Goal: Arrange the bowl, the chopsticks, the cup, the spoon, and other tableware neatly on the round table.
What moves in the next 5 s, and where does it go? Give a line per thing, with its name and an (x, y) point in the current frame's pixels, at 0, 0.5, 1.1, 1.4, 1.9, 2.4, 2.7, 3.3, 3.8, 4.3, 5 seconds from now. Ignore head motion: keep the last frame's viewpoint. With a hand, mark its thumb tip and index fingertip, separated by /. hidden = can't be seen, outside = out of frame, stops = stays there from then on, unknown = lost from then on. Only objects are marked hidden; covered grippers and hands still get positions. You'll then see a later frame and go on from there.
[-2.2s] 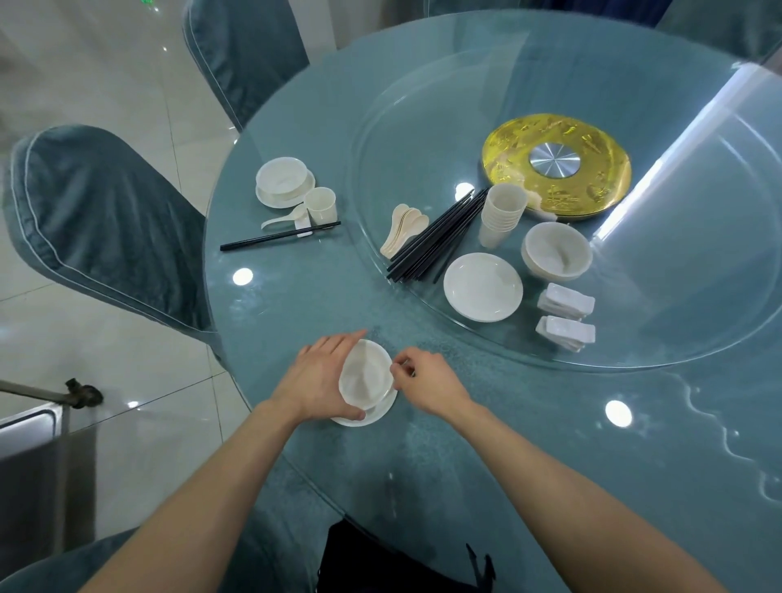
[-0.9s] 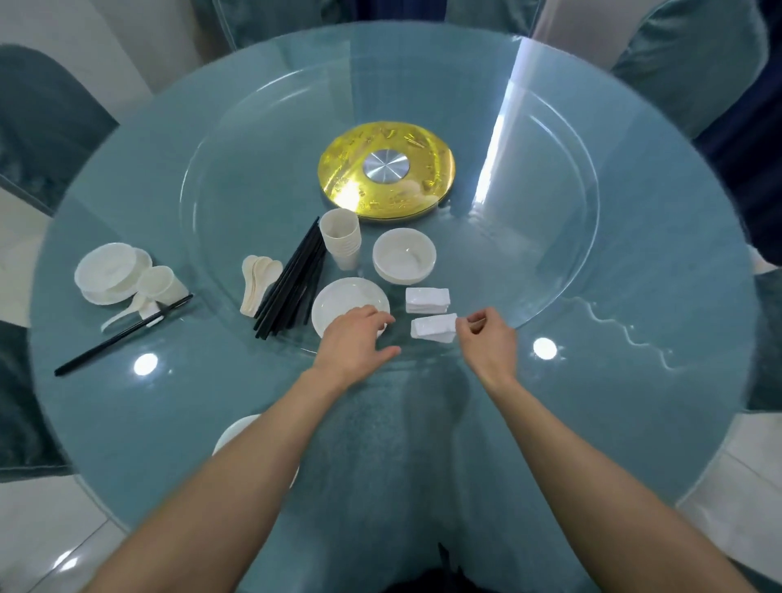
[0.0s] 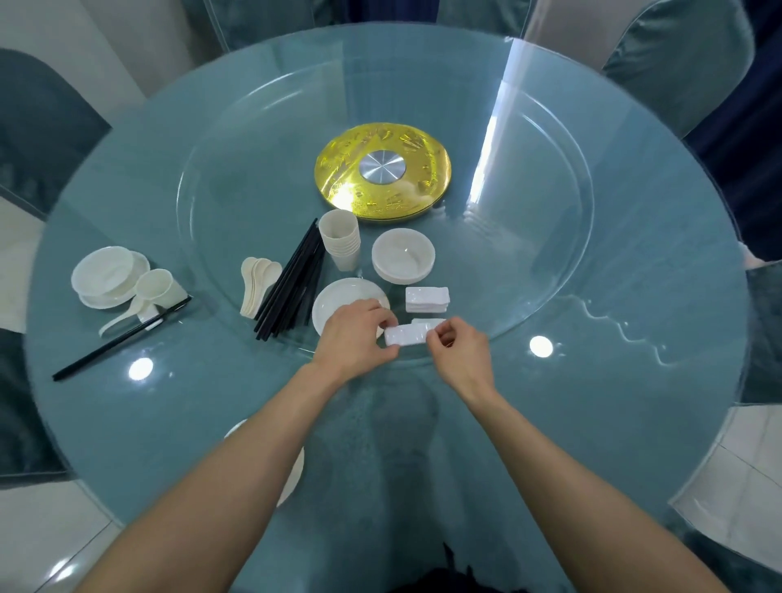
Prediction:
white rectangular chopstick rest: (407, 334) (358, 406) (347, 449) stops
pair of black chopsticks: hidden hidden hidden hidden hidden hidden hidden (288, 267) (261, 294) (313, 358) (354, 443)
left hand: (395, 346)/(393, 331) (345, 416)/(346, 396) (329, 451)/(328, 438) (330, 428)/(324, 413) (278, 329)/(276, 325) (283, 319)/(274, 328) (282, 323)/(275, 332) (288, 320)/(276, 331) (259, 336)/(258, 342) (299, 421)/(294, 420) (353, 515)/(341, 505)
right hand: (433, 333)/(436, 338) (374, 419)/(380, 398) (371, 457)/(374, 447) (361, 441)/(372, 417) (348, 366)/(353, 356) (347, 350)/(351, 343) (346, 350)/(349, 345) (342, 353)/(346, 348) (312, 329)/(310, 339) (315, 366)/(312, 373) (357, 446)/(357, 453)

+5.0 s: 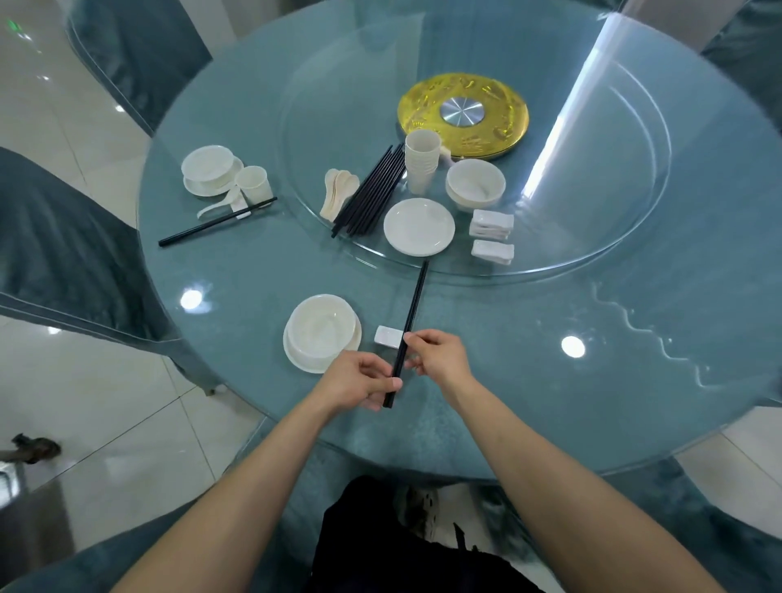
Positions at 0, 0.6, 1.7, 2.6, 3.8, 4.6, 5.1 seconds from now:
pair of black chopsticks: (407, 333) (403, 360) stops
left hand: (400, 386)/(389, 379) (396, 414)/(380, 402) (390, 404)/(381, 394) (399, 404)/(386, 397) (323, 223)/(322, 230) (431, 179)/(414, 142) (416, 156)/(397, 146)
right hand: (408, 338)/(407, 345) (413, 366)/(408, 368) (427, 355)/(422, 362) (433, 342)/(427, 348) (423, 260)/(415, 262) (430, 247)/(424, 248) (413, 205)/(441, 201)

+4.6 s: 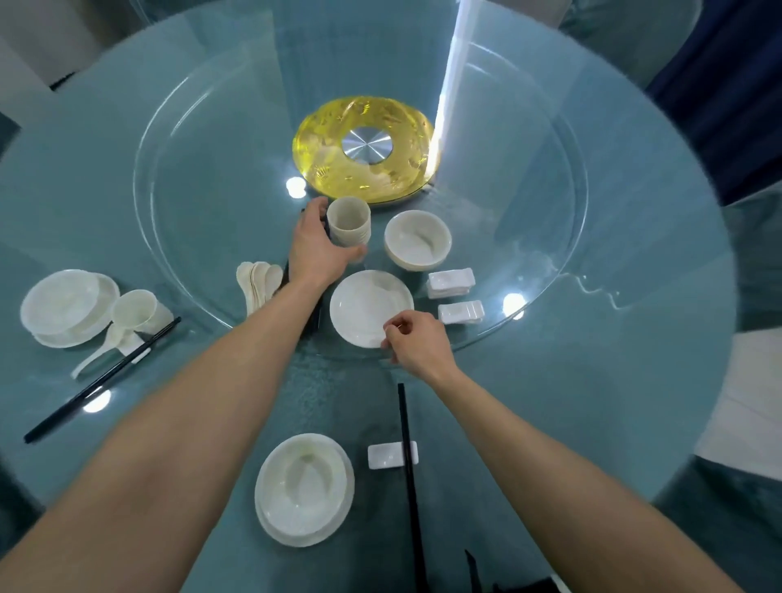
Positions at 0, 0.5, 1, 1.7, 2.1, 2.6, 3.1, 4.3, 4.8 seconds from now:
stack of white cups: (349, 227) (338, 231) (336, 240) (342, 229) stops
small white cup: hidden hidden (369, 284) (396, 289) (390, 297) (381, 343) (373, 407) stops
white soup spoon: hidden hidden hidden hidden hidden hidden hidden (260, 294) (245, 285)
left hand: (369, 250)/(334, 209) (346, 236)/(316, 221) (340, 241)/(316, 231) (361, 248)/(327, 217) (356, 253)/(324, 245) (396, 355)/(370, 315) (393, 426)/(367, 384) (261, 327)/(253, 328) (254, 320)/(256, 318)
right hand: (393, 331)/(386, 332) (361, 292)/(387, 272) (358, 294)/(377, 275) (388, 299)/(406, 284) (383, 309)/(401, 291) (391, 369)/(406, 333) (430, 399)/(436, 373) (367, 340)/(369, 317) (372, 337)/(373, 316)

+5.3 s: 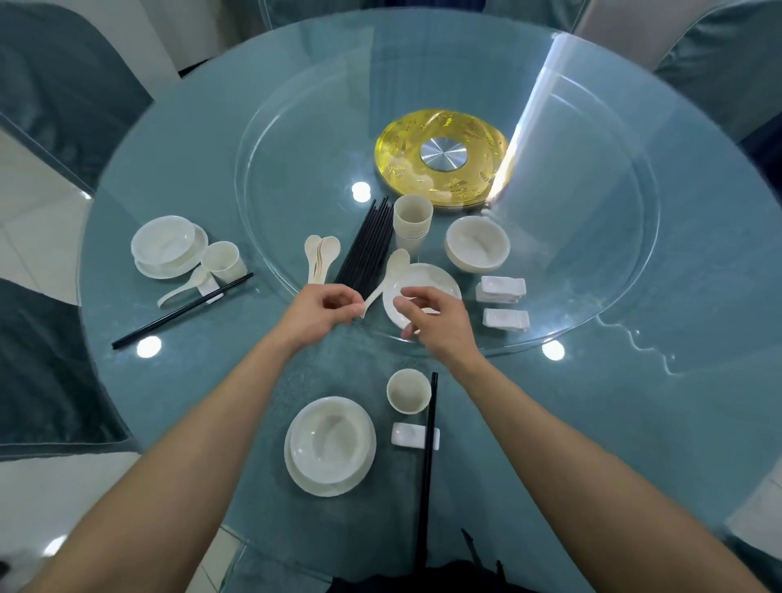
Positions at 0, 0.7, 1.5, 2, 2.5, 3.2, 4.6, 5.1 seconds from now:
white soup spoon: (387, 278) (426, 333) (401, 436) (400, 439) (403, 443) stops
left hand: (362, 310)/(360, 312) (415, 377)/(407, 371) (396, 469)/(390, 469) (399, 471)/(391, 476) (403, 475)/(386, 474) (465, 566)/(417, 525) outside outside
right hand: (397, 297)/(403, 296) (414, 351)/(416, 355) (469, 411)/(473, 397) (484, 421)/(486, 405) (491, 428)/(492, 411) (642, 512)/(627, 459) outside outside

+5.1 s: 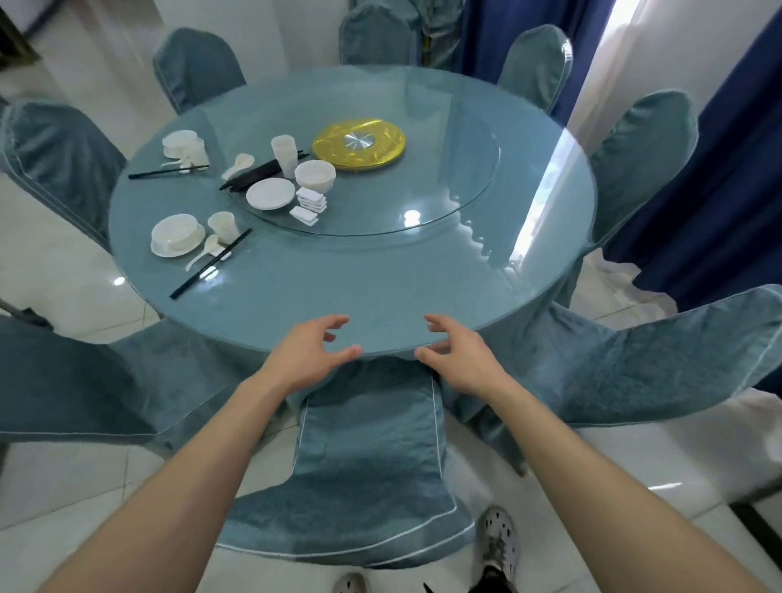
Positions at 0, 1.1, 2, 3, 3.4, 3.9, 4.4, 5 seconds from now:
left hand: (363, 347)/(348, 317) (401, 277)/(374, 255) (391, 280)/(355, 249) (393, 282)/(355, 250) (392, 283)/(354, 251) (392, 282)/(355, 251) (388, 281)/(353, 258) (353, 225)/(341, 236)
right hand: (418, 348)/(427, 312) (445, 254)/(431, 226) (354, 234)/(344, 214) (380, 237)/(364, 220) (391, 234)/(381, 222) (409, 232)/(409, 218) (429, 229)/(424, 212) (447, 222)/(440, 200)

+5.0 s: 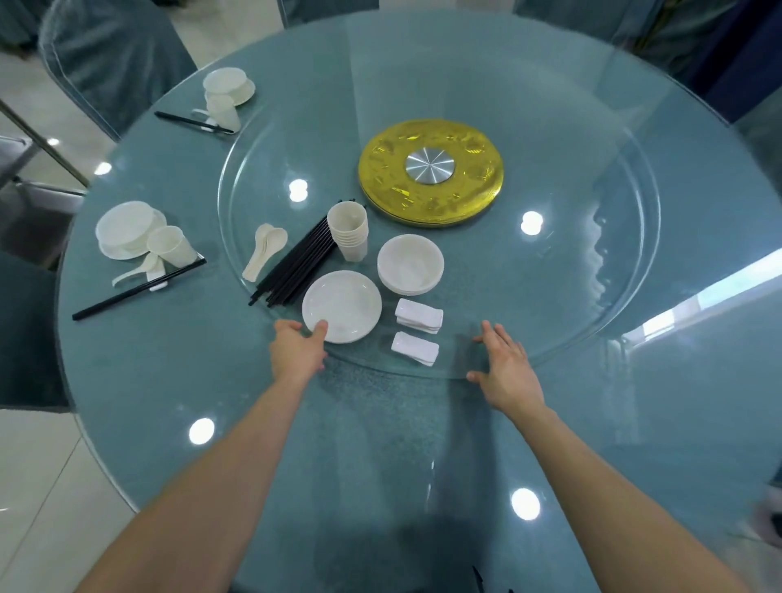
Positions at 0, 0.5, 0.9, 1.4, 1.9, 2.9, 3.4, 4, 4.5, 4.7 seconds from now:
small white plate: (341, 306) (365, 314) (364, 314) (332, 343) (262, 429) (244, 432) stops
white bowl: (411, 264) (411, 264) (411, 264) (411, 264) (411, 264) (411, 264) (411, 264) (424, 262) (398, 266) (350, 300)
left hand: (323, 322)/(300, 329) (336, 340)/(328, 337) (327, 336)/(327, 330) (294, 362)/(294, 356) (231, 448)/(219, 447) (260, 386)/(250, 379) (361, 298)/(355, 290) (403, 281)/(389, 257) (367, 279)/(365, 259) (319, 315)/(316, 291)
right hand: (472, 372)/(483, 328) (505, 371)/(504, 335) (505, 370)/(504, 339) (386, 342)/(388, 329) (314, 426)/(307, 402) (349, 385)/(346, 365) (445, 285)/(447, 278) (451, 271)/(456, 259) (440, 271)/(439, 248) (390, 304)/(387, 283)

